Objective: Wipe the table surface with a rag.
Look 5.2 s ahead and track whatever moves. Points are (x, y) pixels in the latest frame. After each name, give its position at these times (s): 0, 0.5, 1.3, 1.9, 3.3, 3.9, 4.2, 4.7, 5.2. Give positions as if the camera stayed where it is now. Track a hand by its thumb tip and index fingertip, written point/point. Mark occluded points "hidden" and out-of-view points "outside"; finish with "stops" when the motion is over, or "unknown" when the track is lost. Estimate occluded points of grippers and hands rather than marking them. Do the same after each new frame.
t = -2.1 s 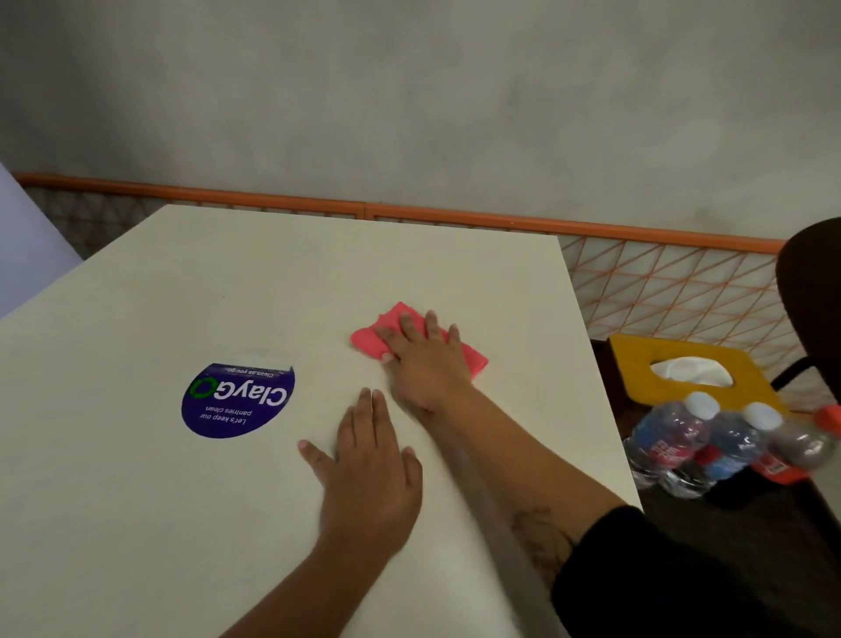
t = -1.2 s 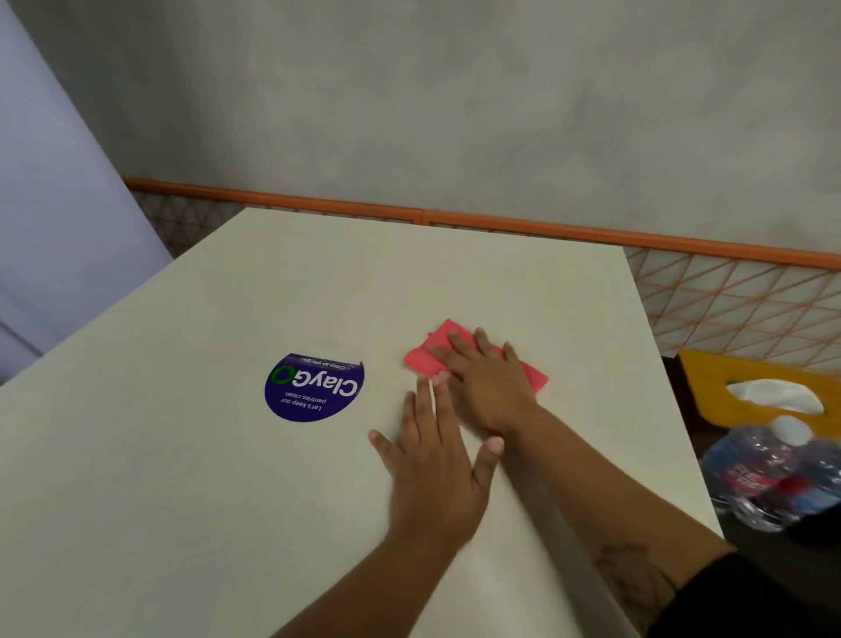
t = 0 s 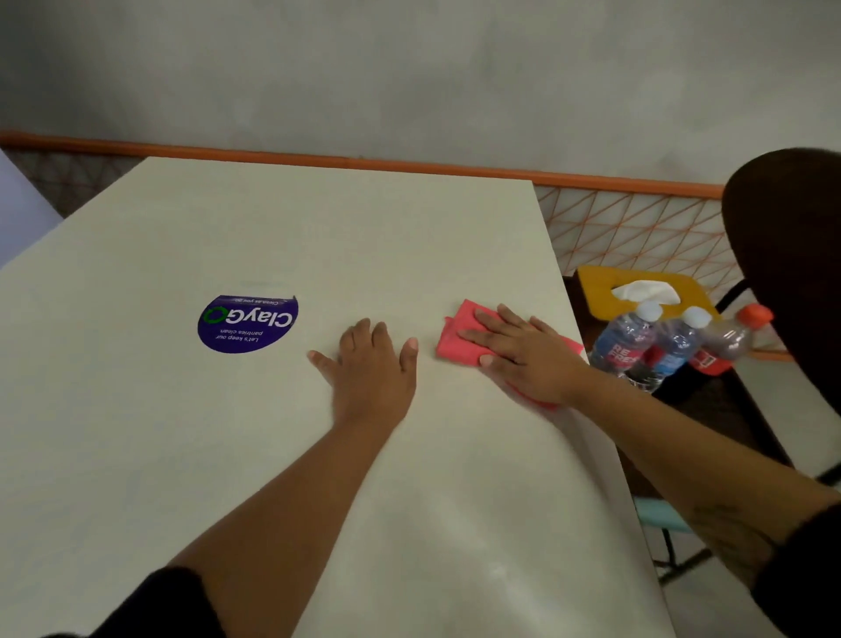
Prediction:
pink rag: (506, 346) (460, 385) (401, 453) (389, 485) (747, 550) (831, 541) (743, 465) (699, 412) (651, 447)
left hand: (406, 341)/(378, 323) (407, 376)/(381, 364) (330, 429)/(316, 425) (332, 461)/(315, 443) (681, 514)/(646, 509) (728, 486)/(730, 495) (718, 434)/(687, 438) (661, 385)/(685, 420) (633, 436)/(613, 432)
right hand: (481, 353)/(462, 322) (413, 393)/(418, 352) (329, 484)/(329, 430) (431, 484)/(471, 477) outside outside outside (777, 365)/(781, 342) (709, 433)/(704, 403)

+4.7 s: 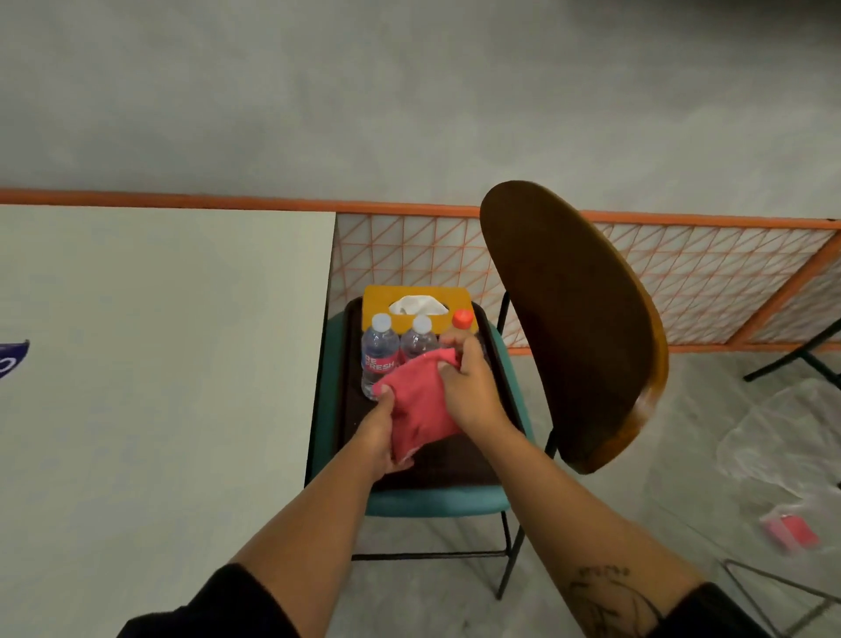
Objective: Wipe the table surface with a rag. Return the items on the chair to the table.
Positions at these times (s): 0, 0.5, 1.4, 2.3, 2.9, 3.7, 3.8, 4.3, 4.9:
pink rag: (420, 404) (422, 438) (419, 447) (413, 438) stops
clear water bottle with pink and blue label: (380, 357) (380, 357) (380, 357) (380, 366) (383, 367) (257, 316) (204, 318) (34, 337) (19, 289)
clear water bottle with pink and blue label: (419, 342) (419, 342) (419, 342) (409, 368) (407, 366) (293, 291) (243, 289) (85, 321) (45, 288)
left hand: (389, 385)/(418, 413) (392, 434)/(380, 433) (382, 449)/(381, 432) (382, 323)/(379, 300) (386, 328)/(387, 309) (223, 257)/(221, 222) (152, 253)/(153, 216) outside outside
right hand: (442, 357)/(439, 337) (454, 422)/(455, 396) (447, 449)/(435, 425) (420, 327)/(416, 296) (414, 329)/(411, 313) (269, 209)/(270, 179) (205, 200)/(210, 163) (7, 235)/(30, 212) outside

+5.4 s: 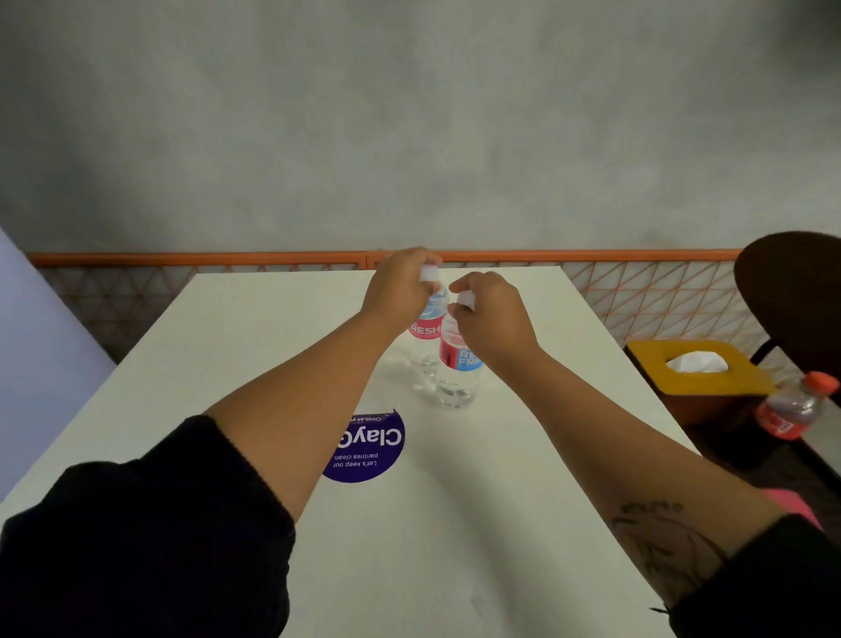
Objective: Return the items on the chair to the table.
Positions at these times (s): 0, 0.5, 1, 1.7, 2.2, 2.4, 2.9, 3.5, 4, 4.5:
clear water bottle with pink and blue label: (427, 324) (429, 319) (428, 305) stops
clear water bottle with pink and blue label: (459, 354) (463, 357) (437, 348) (433, 348) (418, 347) stops
cola bottle with red cap: (781, 418) (781, 418) (781, 418) (781, 418) (781, 418) (781, 418) (781, 418) (785, 423) (767, 417) (814, 401)
left hand: (434, 282)/(436, 261) (438, 284)/(435, 255) (431, 340)/(420, 306) (443, 353)/(407, 313) (528, 350)/(526, 317) (662, 374)/(662, 349) outside (840, 412)/(801, 375) (823, 422)/(799, 399) outside/(834, 374)
right hand: (458, 297)/(456, 280) (455, 298)/(456, 280) (425, 290)/(427, 276) (435, 306)/(432, 274) (559, 337)/(563, 302) (694, 370)/(692, 332) outside outside (820, 390)/(812, 364) outside

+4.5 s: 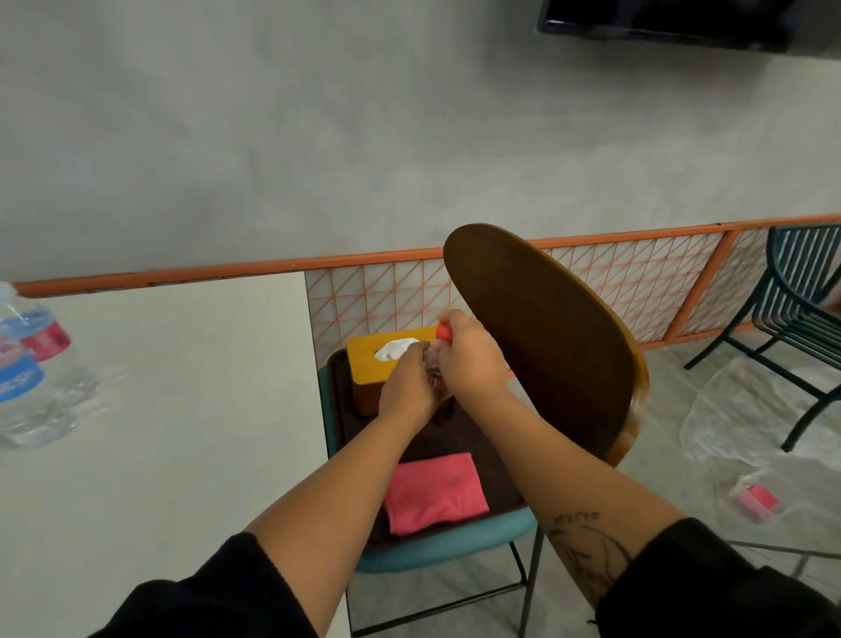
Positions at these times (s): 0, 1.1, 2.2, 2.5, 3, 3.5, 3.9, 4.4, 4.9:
clear water bottle with pink and blue label: (47, 343) (47, 343) (47, 343) (47, 343) (29, 316) (16, 316) (5, 315) stops
clear water bottle with pink and blue label: (18, 383) (18, 383) (27, 380) (27, 380) (41, 380) (36, 382) (21, 390) stops
cola bottle with red cap: (440, 372) (166, 373) (62, 352) (64, 353) (72, 351) stops
left hand: (446, 372)/(433, 347) (138, 370)/(128, 336) outside outside outside/(11, 335) outside/(30, 343) outside outside/(17, 340) (326, 366)/(333, 374)
right hand: (442, 338)/(442, 309) (76, 370)/(134, 317) outside/(57, 302) (2, 332)/(60, 302) (32, 321)/(79, 312) (49, 320)/(80, 312) (74, 329)/(123, 317) (173, 342)/(211, 325) (410, 381)/(426, 364)

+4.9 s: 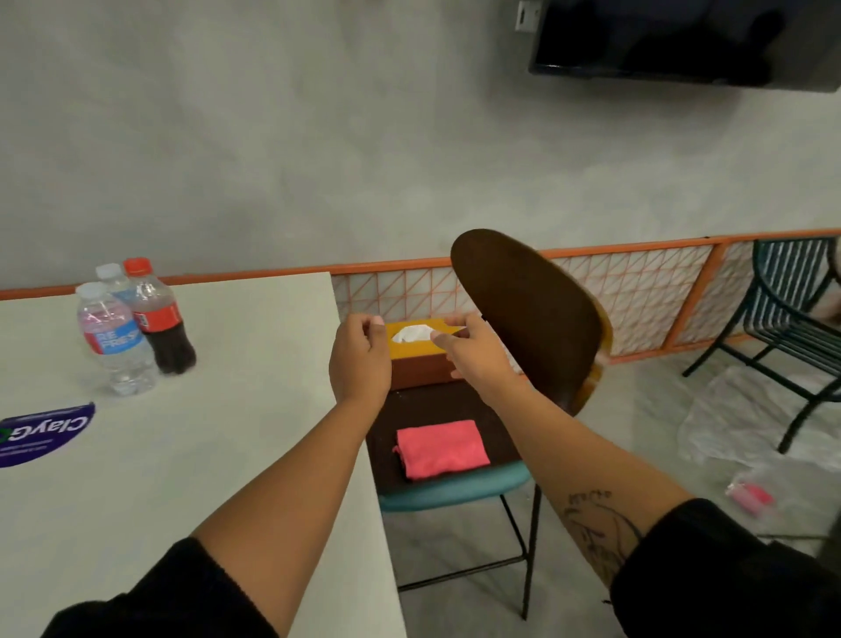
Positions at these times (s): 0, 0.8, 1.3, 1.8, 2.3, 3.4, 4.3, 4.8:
brown tissue box with yellow lid: (418, 349) (418, 349) (418, 349) (419, 348) (421, 352) (423, 286) (303, 350) outside
left hand: (371, 315)/(374, 324) (398, 295)/(396, 302) (396, 309)/(389, 313) (383, 341)/(356, 345) (386, 348)/(375, 355) (372, 276)/(365, 274) (202, 334)/(165, 330) outside
right hand: (431, 331)/(442, 322) (434, 311)/(447, 305) (466, 320)/(469, 311) (451, 326)/(469, 331) (456, 336)/(464, 338) (476, 271)/(486, 273) (405, 299)/(419, 296) outside/(47, 360)

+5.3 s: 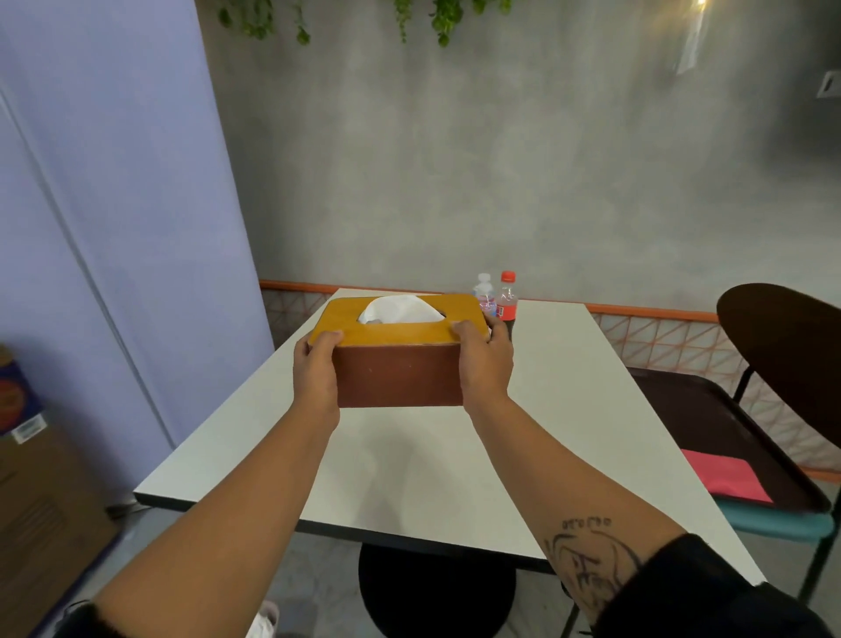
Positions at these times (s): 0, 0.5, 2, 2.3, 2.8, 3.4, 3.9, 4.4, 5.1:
clear water bottle with pink and blue label: (486, 304) (486, 304) (486, 304) (486, 304) (486, 304) (486, 304) (483, 323) (477, 321) (470, 312)
brown tissue box with yellow lid: (398, 345) (385, 310) (410, 300) stops
left hand: (338, 330)/(329, 329) (333, 297)/(325, 295) (377, 294)/(372, 293) (381, 300)/(376, 297) (385, 303)/(379, 302) (389, 297)/(377, 287) (451, 320)/(456, 303) stops
right hand: (459, 320)/(480, 310) (436, 290)/(453, 286) (442, 288)/(458, 288) (444, 297)/(461, 297) (448, 302)/(460, 302) (449, 285)/(457, 275) (470, 329)/(488, 326) (465, 332)/(480, 327) (474, 273)/(483, 262)

